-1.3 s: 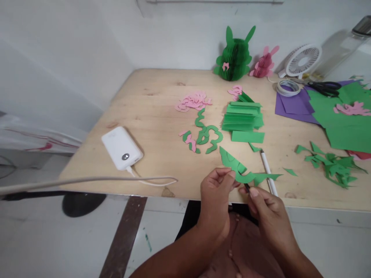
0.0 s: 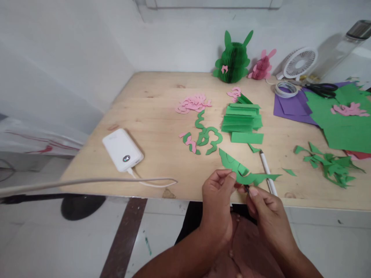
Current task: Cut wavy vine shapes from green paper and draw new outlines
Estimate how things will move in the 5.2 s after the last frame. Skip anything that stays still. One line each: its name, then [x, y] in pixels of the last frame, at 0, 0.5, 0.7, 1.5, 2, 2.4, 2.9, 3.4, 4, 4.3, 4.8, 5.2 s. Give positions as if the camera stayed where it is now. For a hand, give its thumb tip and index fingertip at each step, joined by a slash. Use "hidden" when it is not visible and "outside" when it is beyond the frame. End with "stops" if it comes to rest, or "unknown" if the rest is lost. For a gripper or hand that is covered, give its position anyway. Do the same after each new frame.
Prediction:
right hand: [248, 188]/[257, 211] [248, 187]/[255, 210] [249, 188]/[257, 210] [248, 188]/[240, 198] [248, 188]/[243, 200] [247, 188]/[254, 210] [249, 188]/[244, 201] [249, 187]/[251, 207] [247, 187]/[255, 209] [246, 187]/[254, 211] [247, 186]/[239, 198] [246, 185]/[251, 209]

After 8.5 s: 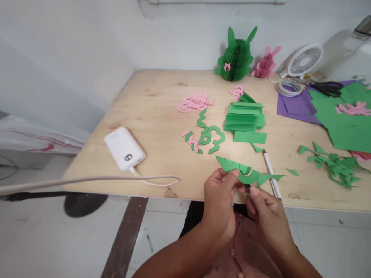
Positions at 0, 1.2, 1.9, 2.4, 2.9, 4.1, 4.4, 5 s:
left hand: [241, 170]/[238, 174] [242, 169]/[239, 171] [243, 169]/[240, 170] [243, 169]/[241, 167] [239, 167]/[238, 168] [237, 170]/[237, 168] [233, 167]/[231, 168] [235, 178]/[230, 179]
right hand: [250, 187]/[250, 209] [250, 185]/[254, 209] [249, 184]/[253, 209] [249, 184]/[252, 209] [252, 183]/[252, 208] [250, 177]/[253, 182] [250, 176]/[252, 182] [250, 171]/[253, 175]

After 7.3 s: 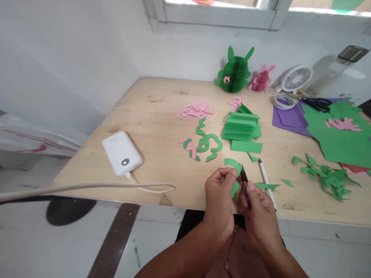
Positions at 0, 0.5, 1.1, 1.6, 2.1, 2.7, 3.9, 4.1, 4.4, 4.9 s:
left hand: [238, 171]/[236, 176] [239, 169]/[236, 176] [239, 171]/[235, 177] [239, 171]/[235, 175] [250, 184]/[246, 190] [236, 187]/[229, 188] [238, 190]/[226, 188] [237, 194]/[228, 190] [235, 195]/[231, 194] [244, 188]/[236, 185]
right hand: [247, 181]/[246, 203] [247, 180]/[247, 203] [248, 181]/[248, 204] [256, 180]/[244, 187] [246, 179]/[250, 184] [254, 179]/[261, 190] [240, 194]/[238, 197] [245, 187]/[243, 191] [238, 184]/[238, 187] [238, 178]/[240, 180]

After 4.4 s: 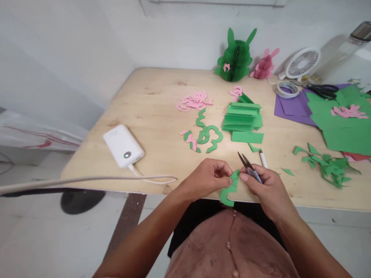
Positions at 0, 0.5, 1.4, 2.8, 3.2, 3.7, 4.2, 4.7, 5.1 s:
left hand: [235, 183]/[231, 183] [243, 177]/[235, 175] [218, 165]/[217, 151] [229, 153]/[225, 156] [230, 152]/[227, 155] stops
right hand: [238, 174]/[238, 177] [238, 168]/[240, 170] [248, 161]/[250, 166] [246, 170]/[237, 178] stops

